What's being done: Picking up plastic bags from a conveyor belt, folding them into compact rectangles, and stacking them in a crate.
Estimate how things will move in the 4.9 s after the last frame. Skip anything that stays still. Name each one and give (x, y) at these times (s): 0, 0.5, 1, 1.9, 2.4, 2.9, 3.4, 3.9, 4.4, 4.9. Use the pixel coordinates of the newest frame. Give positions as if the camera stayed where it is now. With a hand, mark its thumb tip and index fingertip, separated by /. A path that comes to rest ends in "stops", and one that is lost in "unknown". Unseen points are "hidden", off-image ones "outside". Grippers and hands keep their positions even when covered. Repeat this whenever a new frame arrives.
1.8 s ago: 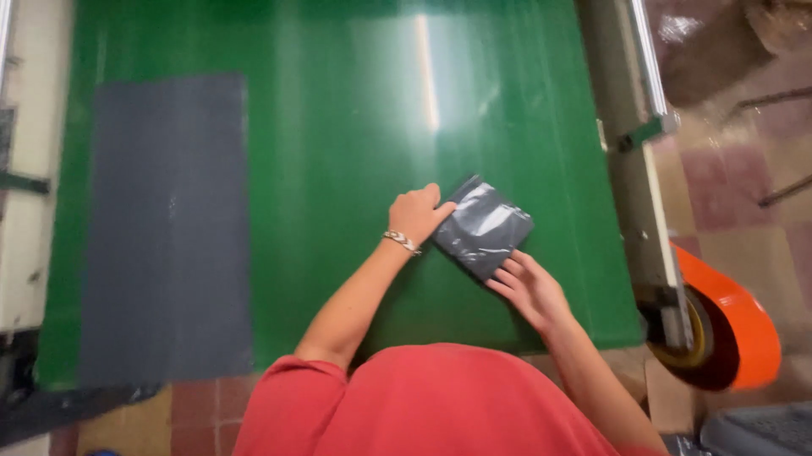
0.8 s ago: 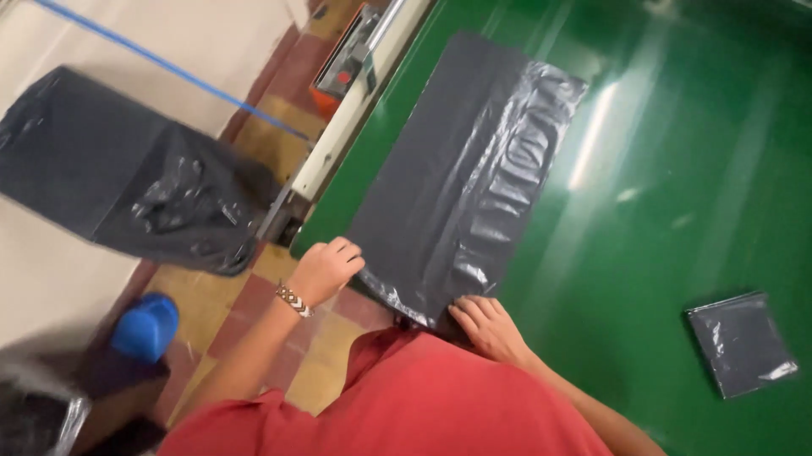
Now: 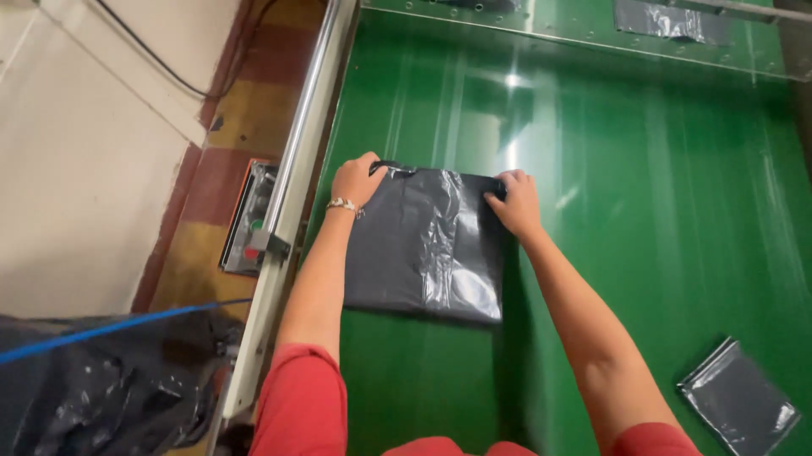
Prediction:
black plastic bag: (428, 244) (425, 241) (413, 274) (414, 378) (426, 325) (541, 363) (695, 371) (675, 361) outside outside
left hand: (387, 171)/(380, 165) (403, 199)/(414, 217) (339, 239)/(334, 233) (423, 348)/(418, 375) (403, 324)/(385, 317) (567, 405)/(563, 400) (724, 369)/(707, 355) (689, 355)/(673, 335) outside outside
right hand: (488, 195)/(496, 180) (475, 198)/(482, 180) (472, 315)/(466, 307) (416, 438)/(409, 429) (445, 356)/(439, 347) (562, 395)/(567, 373) (761, 424)/(806, 417) (749, 418)/(808, 415) outside outside

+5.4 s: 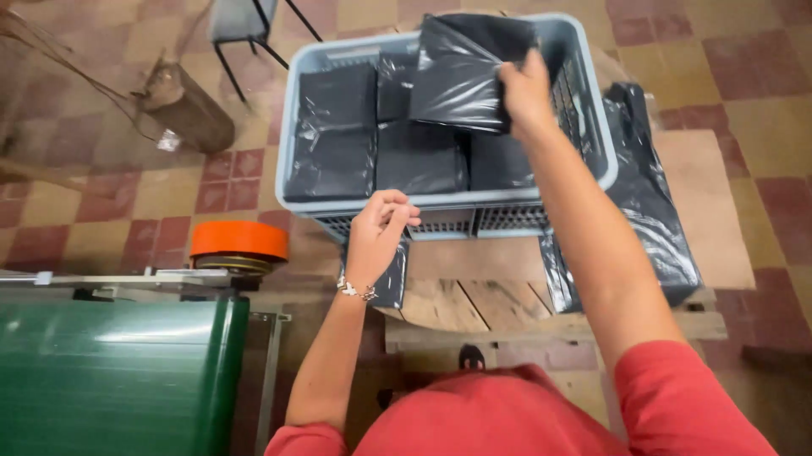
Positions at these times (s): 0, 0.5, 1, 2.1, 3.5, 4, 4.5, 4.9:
black plastic bag: (469, 73) (425, 77) (417, 78) hidden hidden hidden hidden hidden
left hand: (404, 208)/(407, 205) (395, 92)/(408, 57) (401, 94)/(414, 59) outside outside outside outside outside
right hand: (502, 67)/(504, 53) (442, 72)/(443, 59) (453, 65)/(445, 24) outside outside outside outside outside

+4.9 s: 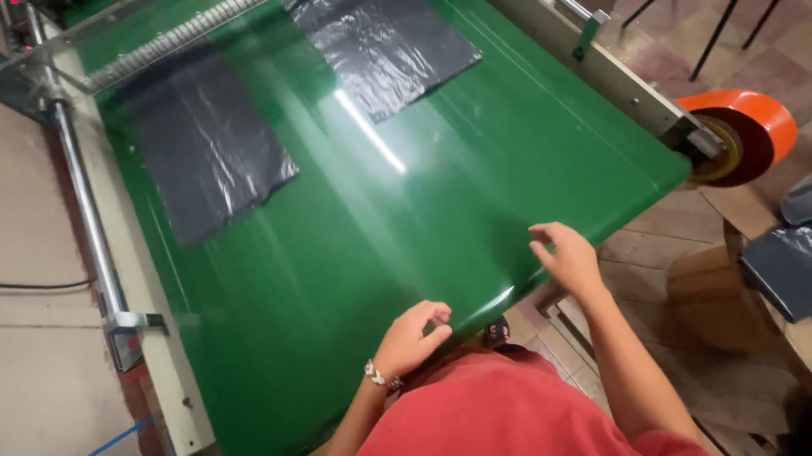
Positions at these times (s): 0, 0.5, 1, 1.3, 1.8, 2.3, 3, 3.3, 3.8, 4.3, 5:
black plastic bag: (384, 44) (481, 121) (514, 138) (514, 138) (523, 121) (527, 105) (473, 140) (466, 132) (474, 150) (476, 152) (477, 160)
left hand: (446, 329)/(450, 315) (479, 168)/(462, 153) (538, 170)/(514, 139) (545, 169)/(520, 133) (525, 252)/(519, 256) (507, 223)/(503, 219) (405, 123)/(389, 118) (457, 112)/(446, 109) (385, 163)/(421, 155) (430, 179)/(403, 160) (463, 210)/(437, 178)
right hand: (535, 244)/(533, 232) (595, 210)/(608, 194) (591, 207)/(631, 190) (594, 202)/(607, 201) (619, 166)/(605, 145) (643, 179)/(613, 165) (480, 95)/(481, 68) (474, 95)/(476, 90) (530, 142)/(524, 134) (516, 164)/(508, 149) (505, 139)/(512, 105)

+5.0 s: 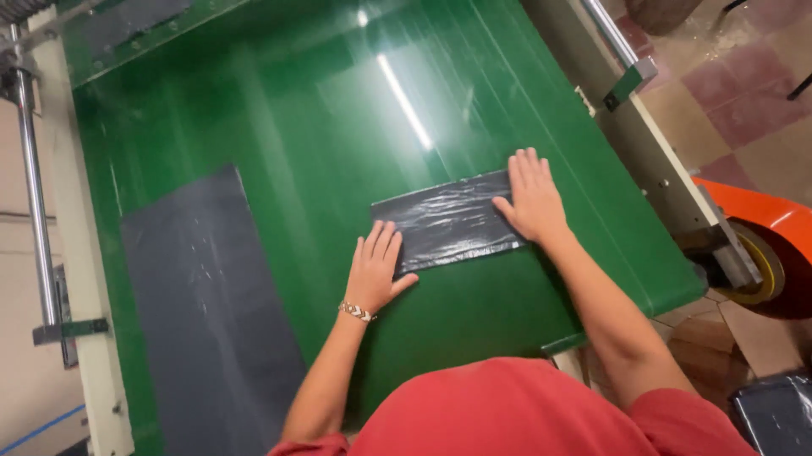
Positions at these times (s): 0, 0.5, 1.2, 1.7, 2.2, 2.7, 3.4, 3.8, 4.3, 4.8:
black plastic bag: (450, 222) (471, 261) (488, 240) stops
black plastic bag: (213, 323) (213, 323) (213, 323) (218, 327) (198, 310) (238, 236) (241, 234) (215, 267) (216, 272) (236, 266)
left hand: (420, 278)/(399, 235) (451, 245)/(458, 273) (431, 305)/(405, 277) outside/(222, 439) (185, 428)/(189, 419) (125, 225)/(133, 233) (151, 224)/(135, 225) (63, 267)/(146, 256) (200, 266)/(168, 245) (188, 247)/(184, 247)
right hand: (493, 199)/(511, 158) (484, 320)/(461, 304) (507, 298)/(510, 289) (321, 449)/(272, 421) (303, 413)/(285, 401) (219, 191)/(225, 179) (239, 177)/(242, 156) (236, 251)/(218, 248) (174, 278)/(162, 250) (229, 235)/(228, 229)

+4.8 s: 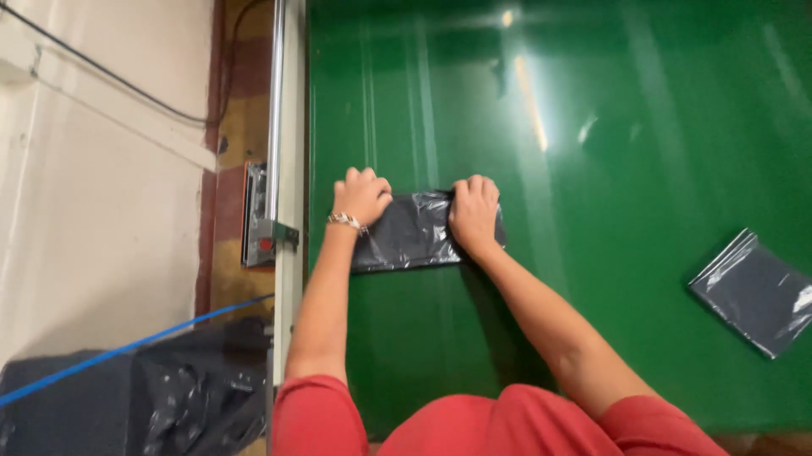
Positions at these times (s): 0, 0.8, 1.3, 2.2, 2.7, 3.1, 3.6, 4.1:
black plastic bag: (419, 229) (432, 244) (449, 275) (674, 293) (730, 279) (720, 277) outside outside
left hand: (392, 195)/(385, 194) (399, 306)/(388, 302) (406, 250)/(419, 267) (670, 286)/(650, 273) (722, 253)/(701, 243) (710, 250)/(683, 237) outside outside
right hand: (456, 198)/(457, 192) (418, 309)/(399, 273) (470, 294)/(459, 295) (706, 326)/(756, 300) (774, 311)/outside (785, 315)/outside outside outside

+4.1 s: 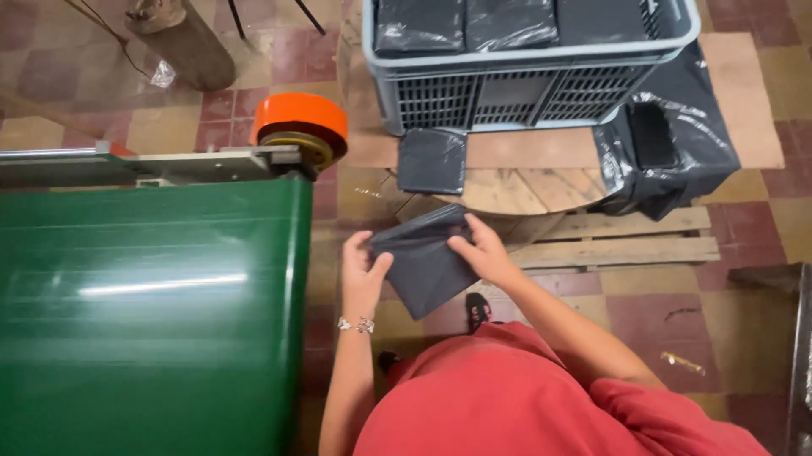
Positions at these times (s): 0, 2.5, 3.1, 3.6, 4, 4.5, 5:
black plastic bag: hidden hidden hidden outside outside (123, 335) (120, 337)
left hand: (389, 254)/(369, 233) outside outside outside outside (292, 395)/(252, 392) (290, 369)/(253, 387)
right hand: (450, 236)/(447, 222) (196, 286)/(146, 260) (149, 306)/(110, 288) unknown

